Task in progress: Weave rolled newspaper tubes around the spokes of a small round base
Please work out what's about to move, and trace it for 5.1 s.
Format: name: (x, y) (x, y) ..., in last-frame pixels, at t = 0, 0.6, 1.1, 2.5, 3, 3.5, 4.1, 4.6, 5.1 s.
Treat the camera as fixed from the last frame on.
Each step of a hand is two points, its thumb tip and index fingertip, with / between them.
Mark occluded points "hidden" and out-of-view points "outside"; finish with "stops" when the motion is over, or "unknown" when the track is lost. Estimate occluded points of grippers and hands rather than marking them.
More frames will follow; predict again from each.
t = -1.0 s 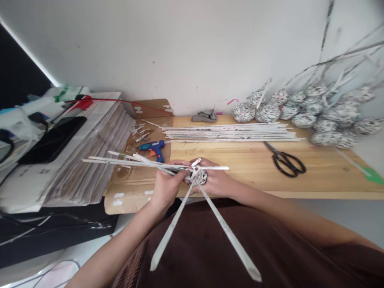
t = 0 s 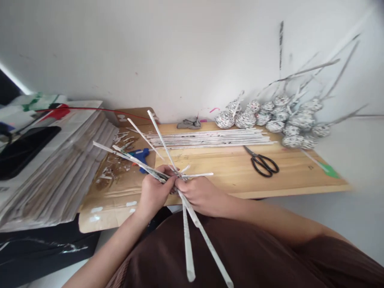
woven newspaper base with long spokes: (179, 182) (178, 184) (169, 185) (110, 215) (110, 215) (110, 224) (115, 223) (107, 230) (109, 232)
blue hot glue gun: (140, 157) (140, 157) (140, 157) (136, 157) (136, 160) (139, 166) (154, 170) (140, 179) (143, 190)
left hand: (177, 177)/(177, 171) (175, 179)/(176, 176) (165, 177)/(165, 175) (96, 210)/(95, 209) (93, 209)/(96, 205) (98, 215)/(100, 211) (105, 215)/(105, 210) (99, 219)/(102, 214) (105, 218)/(106, 214)

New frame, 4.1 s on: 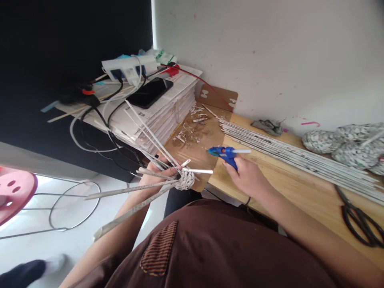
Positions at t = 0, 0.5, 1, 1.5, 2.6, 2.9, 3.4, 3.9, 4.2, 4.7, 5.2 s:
woven newspaper base with long spokes: (185, 179) (190, 183) (191, 186) (190, 184) (190, 187) (190, 188) (190, 189) (190, 190) (191, 192) (189, 190) (187, 185)
blue hot glue gun: (225, 154) (245, 161) (246, 173) (241, 178) (245, 185) (246, 185) (245, 183) (247, 183) (247, 176) (241, 173) (244, 169)
left hand: (182, 169)/(179, 165) (191, 172)/(186, 169) (193, 174)/(189, 170) (194, 175)/(195, 170) (193, 177)/(190, 171) (193, 179)/(190, 172) (192, 178)/(189, 173) (192, 178)/(189, 174) (193, 179)/(191, 174) (191, 177)/(189, 172) (187, 172)/(184, 168)
right hand: (225, 162)/(226, 159) (243, 172)/(242, 184) (243, 186)/(235, 186) (240, 192)/(227, 183) (243, 199)/(240, 193) (245, 198)/(243, 196) (243, 196)/(240, 193) (244, 195)/(232, 182) (245, 190)/(244, 197) (248, 185)/(246, 195) (250, 193)/(247, 194)

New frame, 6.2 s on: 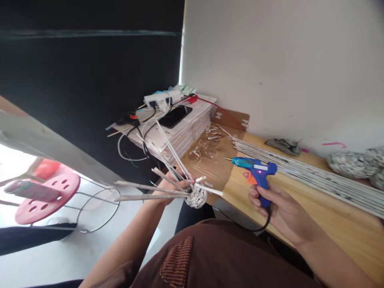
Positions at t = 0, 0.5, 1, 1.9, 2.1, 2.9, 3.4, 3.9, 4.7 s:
woven newspaper base with long spokes: (196, 195) (194, 202) (198, 203) (199, 206) (200, 206) (198, 204) (200, 207) (201, 207) (197, 206)
blue hot glue gun: (256, 170) (259, 177) (262, 198) (256, 206) (255, 207) (263, 209) (256, 212) (256, 213) (255, 209)
left hand: (196, 182)/(194, 180) (193, 188)/(192, 185) (200, 192)/(196, 186) (203, 195)/(200, 190) (203, 195)/(200, 191) (202, 194)/(198, 189) (202, 196)/(200, 191) (203, 195)/(201, 192) (200, 195)/(197, 190)
right hand: (257, 187)/(254, 186) (261, 190)/(255, 189) (269, 217)/(267, 232) (259, 228)/(263, 249) (254, 229)/(262, 249) (262, 233)/(273, 258) (255, 235)/(256, 242) (256, 234)/(249, 230) (258, 224)/(257, 219)

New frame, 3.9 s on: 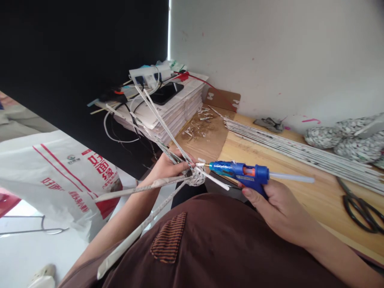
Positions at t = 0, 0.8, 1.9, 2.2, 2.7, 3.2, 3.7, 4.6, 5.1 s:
woven newspaper base with long spokes: (195, 175) (192, 174) (186, 168) (193, 165) (218, 168) (221, 167) (211, 160) (199, 160) (195, 161)
blue hot glue gun: (243, 174) (243, 172) (215, 137) (216, 139) (216, 139) (216, 139) (216, 139) (215, 138) (228, 142)
left hand: (196, 164)/(194, 163) (193, 164)/(190, 161) (183, 159)/(182, 158) (190, 157)/(187, 155) (218, 160)/(211, 161) (219, 160)/(213, 162) (206, 154)/(201, 154) (194, 155)/(192, 155) (193, 156)/(191, 157)
right hand: (243, 188)/(237, 187) (244, 182)/(244, 180) (220, 133)/(213, 140) (219, 149)/(218, 153) (219, 165)/(218, 159) (225, 163)/(222, 163) (247, 150)/(244, 152) (210, 145)/(219, 152) (225, 152)/(225, 150)

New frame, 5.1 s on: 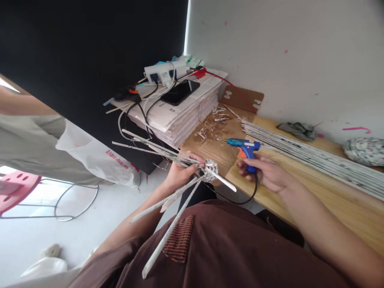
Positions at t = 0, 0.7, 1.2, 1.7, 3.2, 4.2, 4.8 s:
woven newspaper base with long spokes: (208, 170) (222, 169) (225, 168) (227, 168) (225, 173) (222, 172) (214, 172)
blue hot glue gun: (246, 150) (287, 176) (293, 173) (299, 179) (294, 183) (298, 179) (269, 167)
left hand: (207, 165)/(203, 165) (221, 163)/(215, 161) (223, 161)/(219, 158) (224, 160)/(221, 158) (226, 163)/(224, 162) (223, 163)/(220, 162) (213, 164)/(210, 163)
right hand: (242, 161)/(242, 159) (281, 202)/(278, 204) (292, 195)/(286, 195) (291, 194)/(279, 199) (282, 199)/(280, 209) (291, 195)/(284, 199) (269, 169)/(265, 178)

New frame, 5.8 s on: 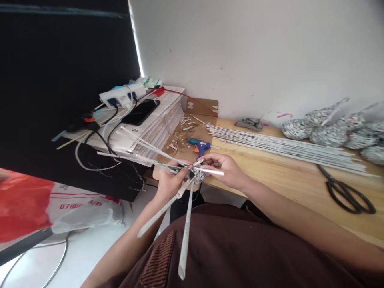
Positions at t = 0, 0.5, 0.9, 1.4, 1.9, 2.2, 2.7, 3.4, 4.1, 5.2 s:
woven newspaper base with long spokes: (196, 174) (212, 175) (217, 176) (218, 176) (216, 176) (217, 176) (216, 178) (215, 178) (213, 180) (212, 182)
left hand: (192, 166)/(190, 166) (211, 167)/(207, 168) (218, 167)/(215, 168) (218, 165)/(213, 163) (219, 164)/(214, 163) (214, 177)/(213, 165) (213, 169)/(211, 165) (200, 154)/(206, 160) (210, 169)/(205, 169) (216, 177)/(212, 172)
right hand: (200, 168)/(198, 163) (217, 170)/(216, 170) (223, 172)/(221, 172) (224, 170)/(224, 172) (224, 170)/(226, 172) (223, 170)/(225, 171) (222, 171)/(222, 171) (221, 171)/(222, 173) (219, 173)/(220, 175) (217, 174)/(219, 177)

